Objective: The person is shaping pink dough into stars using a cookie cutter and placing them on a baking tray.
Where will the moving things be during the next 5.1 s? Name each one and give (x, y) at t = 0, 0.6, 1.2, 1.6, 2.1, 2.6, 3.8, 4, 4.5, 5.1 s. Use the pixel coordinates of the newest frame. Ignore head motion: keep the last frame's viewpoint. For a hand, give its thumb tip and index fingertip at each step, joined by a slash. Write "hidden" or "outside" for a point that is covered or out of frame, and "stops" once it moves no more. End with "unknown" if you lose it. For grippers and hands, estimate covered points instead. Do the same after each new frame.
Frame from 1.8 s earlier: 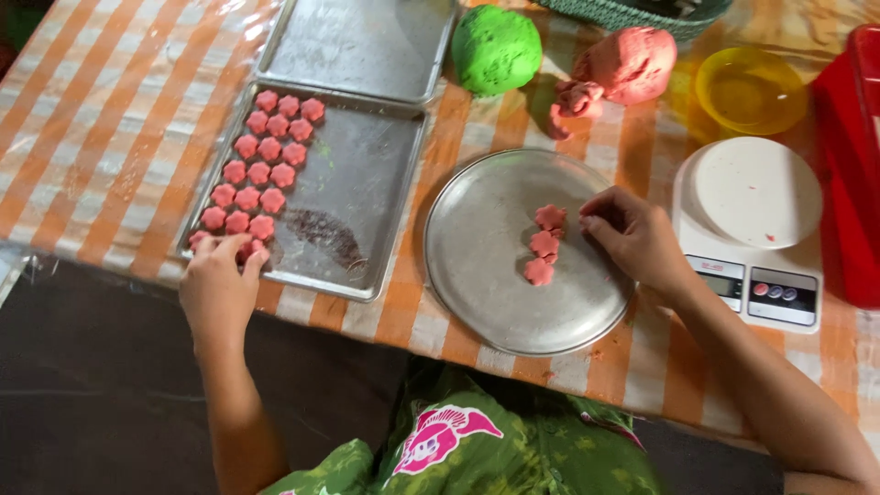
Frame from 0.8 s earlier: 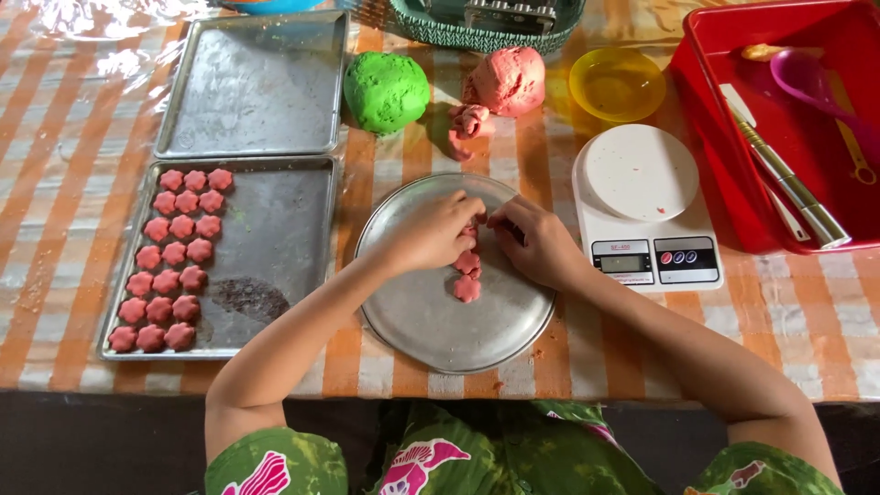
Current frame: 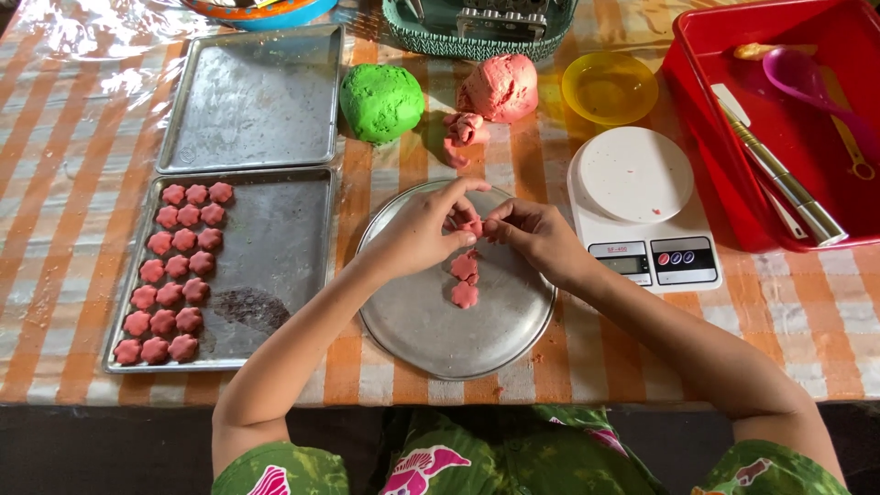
pink star-shaped dough piece: (470, 228) (466, 242) (468, 242) (411, 202) (235, 186) (248, 191) stops
left hand: (471, 237)/(490, 186) (469, 250)/(487, 197) (470, 254)/(489, 201) (408, 211)/(425, 188) (228, 182)/(224, 171) (219, 180)/(227, 172) (248, 196)/(237, 176) (251, 197)/(236, 174) (451, 268)/(464, 241) (462, 268)/(470, 243)
right hand: (480, 226)/(478, 229) (479, 234)/(479, 236) (481, 240)/(479, 241) (488, 236)/(487, 224) (488, 240)/(484, 231) (489, 242)/(484, 232) (487, 244)/(482, 234) (489, 245)/(482, 235) (488, 252)/(472, 243) (494, 248)/(485, 236)

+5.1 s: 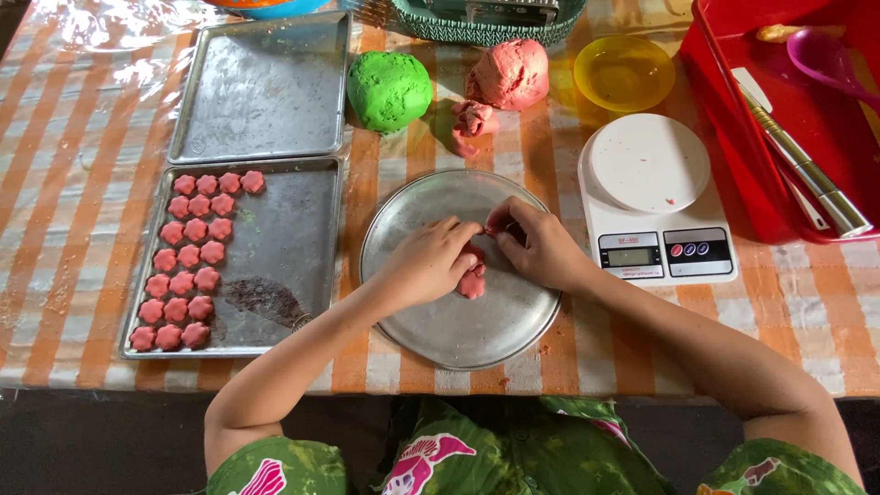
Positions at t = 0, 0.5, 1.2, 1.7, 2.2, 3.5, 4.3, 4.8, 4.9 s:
pink star-shaped dough piece: (473, 257) (475, 259) (466, 240) (468, 240) (460, 241) (239, 201) stops
left hand: (469, 259)/(477, 234) (471, 251)/(477, 239) (465, 245)/(478, 221) (474, 250)/(484, 211) (464, 245)/(474, 232) (254, 212)/(239, 198) (255, 205)/(237, 198) (416, 249)/(418, 230) (460, 286)/(458, 257)
right hand: (502, 239)/(492, 227) (501, 240)/(492, 227) (494, 236)/(484, 232) (484, 245)/(481, 237) (488, 234)/(488, 235) (489, 242)/(488, 234) (490, 243)/(488, 235) (485, 251)/(480, 248) (481, 259)/(481, 255)

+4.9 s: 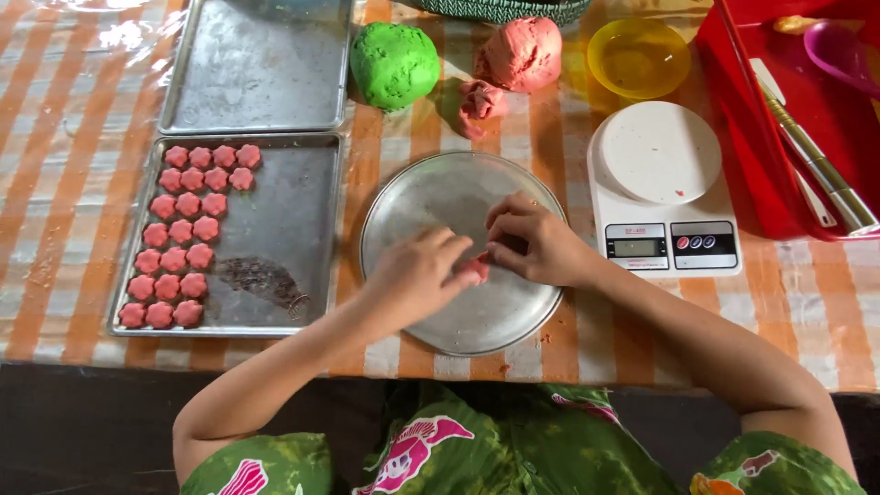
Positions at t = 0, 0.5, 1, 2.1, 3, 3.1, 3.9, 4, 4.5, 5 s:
pink star-shaped dough piece: (476, 271) (475, 273) (477, 275) (474, 246) (308, 185) (269, 185) (236, 202) stops
left hand: (466, 275)/(464, 245) (475, 291)/(469, 261) (480, 281)/(477, 273) (472, 247)/(484, 214) (310, 179)/(316, 174) (271, 184)/(272, 176) (245, 208)/(232, 196) (247, 208)/(233, 195) (444, 311)/(436, 281) (455, 308)/(449, 281)
right hand: (489, 248)/(489, 243) (485, 263)/(484, 256) (493, 250)/(489, 239) (485, 251)/(486, 246) (490, 240)/(492, 239) (490, 240)/(491, 240) (490, 243)/(489, 239) (494, 241)/(487, 238) (491, 254)/(480, 238) (500, 223)/(489, 207)

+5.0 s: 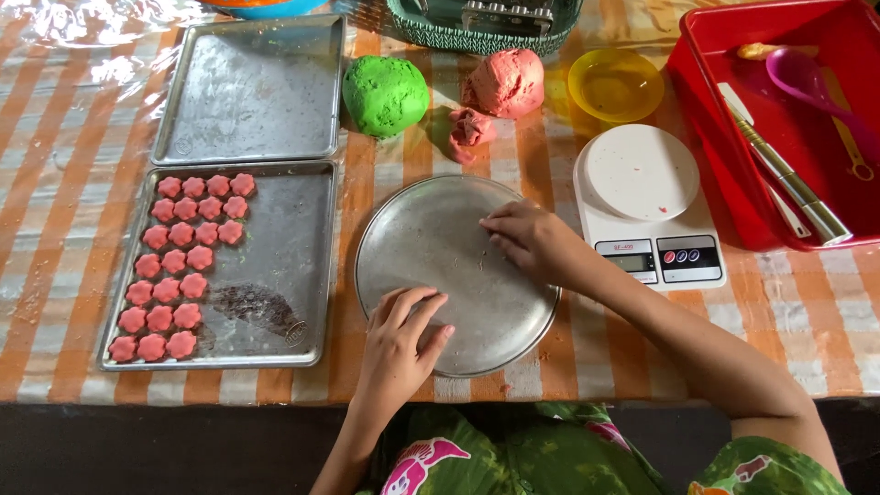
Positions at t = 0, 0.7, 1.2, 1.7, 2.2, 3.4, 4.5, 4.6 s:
lump of pink dough scraps: (470, 131) (470, 131) (470, 131) (470, 131) (470, 131) (470, 131) (478, 110) (488, 111)
metal rolling pin: (791, 180) (791, 180) (791, 180) (791, 180) (791, 180) (768, 160) (817, 115) (817, 115)
left hand: (451, 327)/(444, 300) (450, 324)/(445, 298) (449, 325)/(444, 299) (449, 327)/(444, 303) (451, 327)/(444, 304) (440, 297)/(442, 245) (472, 102)/(479, 103) (482, 114)/(488, 100)
right hand: (492, 242)/(480, 226) (503, 263)/(499, 262) (530, 282)/(518, 289) (471, 259)/(463, 261) (451, 269)/(445, 274) (720, 91)/(704, 82) (790, 193)/(754, 164) (792, 187)/(760, 157)

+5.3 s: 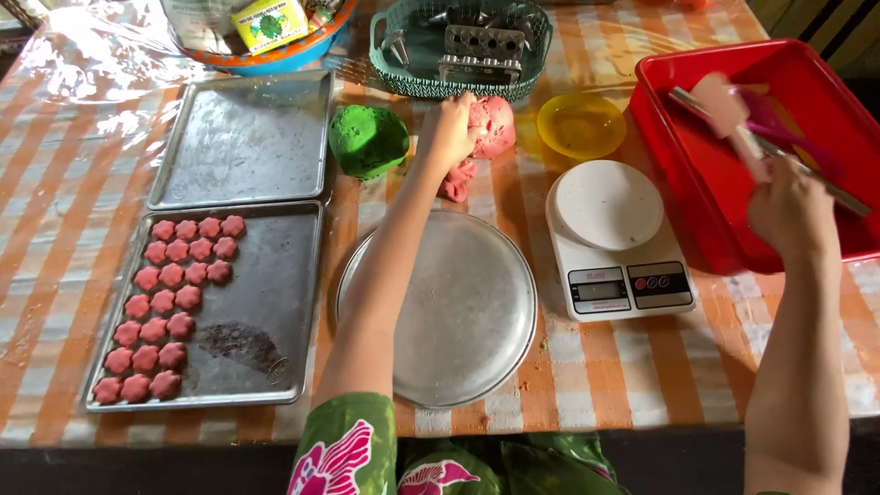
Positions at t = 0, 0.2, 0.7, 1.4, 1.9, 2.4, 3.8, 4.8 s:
large pink dough ball: (490, 127) (489, 124) (467, 115) (474, 112) (464, 112) (454, 110) (454, 120) (454, 120)
lump of pink dough scraps: (458, 179) (458, 179) (458, 179) (458, 179) (458, 179) (458, 179) (460, 168) (452, 149)
white spatula: (743, 138) (767, 86) (554, 135) (489, 138) (481, 141) (477, 138) (467, 137) (520, 150)
left hand: (473, 131)/(467, 110) (454, 118)/(459, 98) (441, 110)/(437, 93) (440, 131)/(444, 130) (447, 134)/(444, 135) (440, 138)/(442, 145) (435, 173)/(445, 160) (451, 151)/(451, 149)
right hand: (769, 187)/(764, 171) (767, 158)/(766, 139) (566, 155)/(563, 145) (496, 154)/(504, 142) (501, 158)/(501, 145) (493, 151)/(497, 146) (479, 163)/(486, 165) (547, 160)/(545, 142)

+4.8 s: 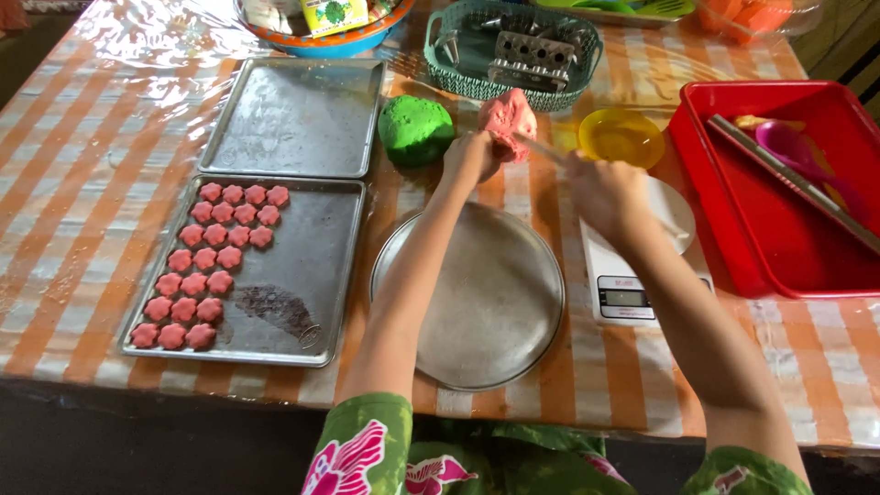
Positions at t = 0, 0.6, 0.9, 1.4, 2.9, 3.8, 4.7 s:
lump of pink dough scraps: (492, 155) (499, 152) (491, 130) (536, 70) (545, 238) (518, 255) (520, 262)
white spatula: (564, 162) (773, 190) (753, 195) (739, 188) (745, 201) stops
left hand: (491, 157)/(490, 155) (517, 120)/(505, 146) (500, 110)/(498, 129) (577, 72)/(542, 73) (557, 214)/(572, 213) (531, 239)/(534, 249) (536, 248)/(535, 258)
right hand: (589, 176)/(588, 158) (780, 198)/(783, 173) (762, 199)/(763, 206) (742, 194)/(766, 198) (664, 291)/(658, 285) (696, 287)/(698, 289) (672, 284)/(682, 288)

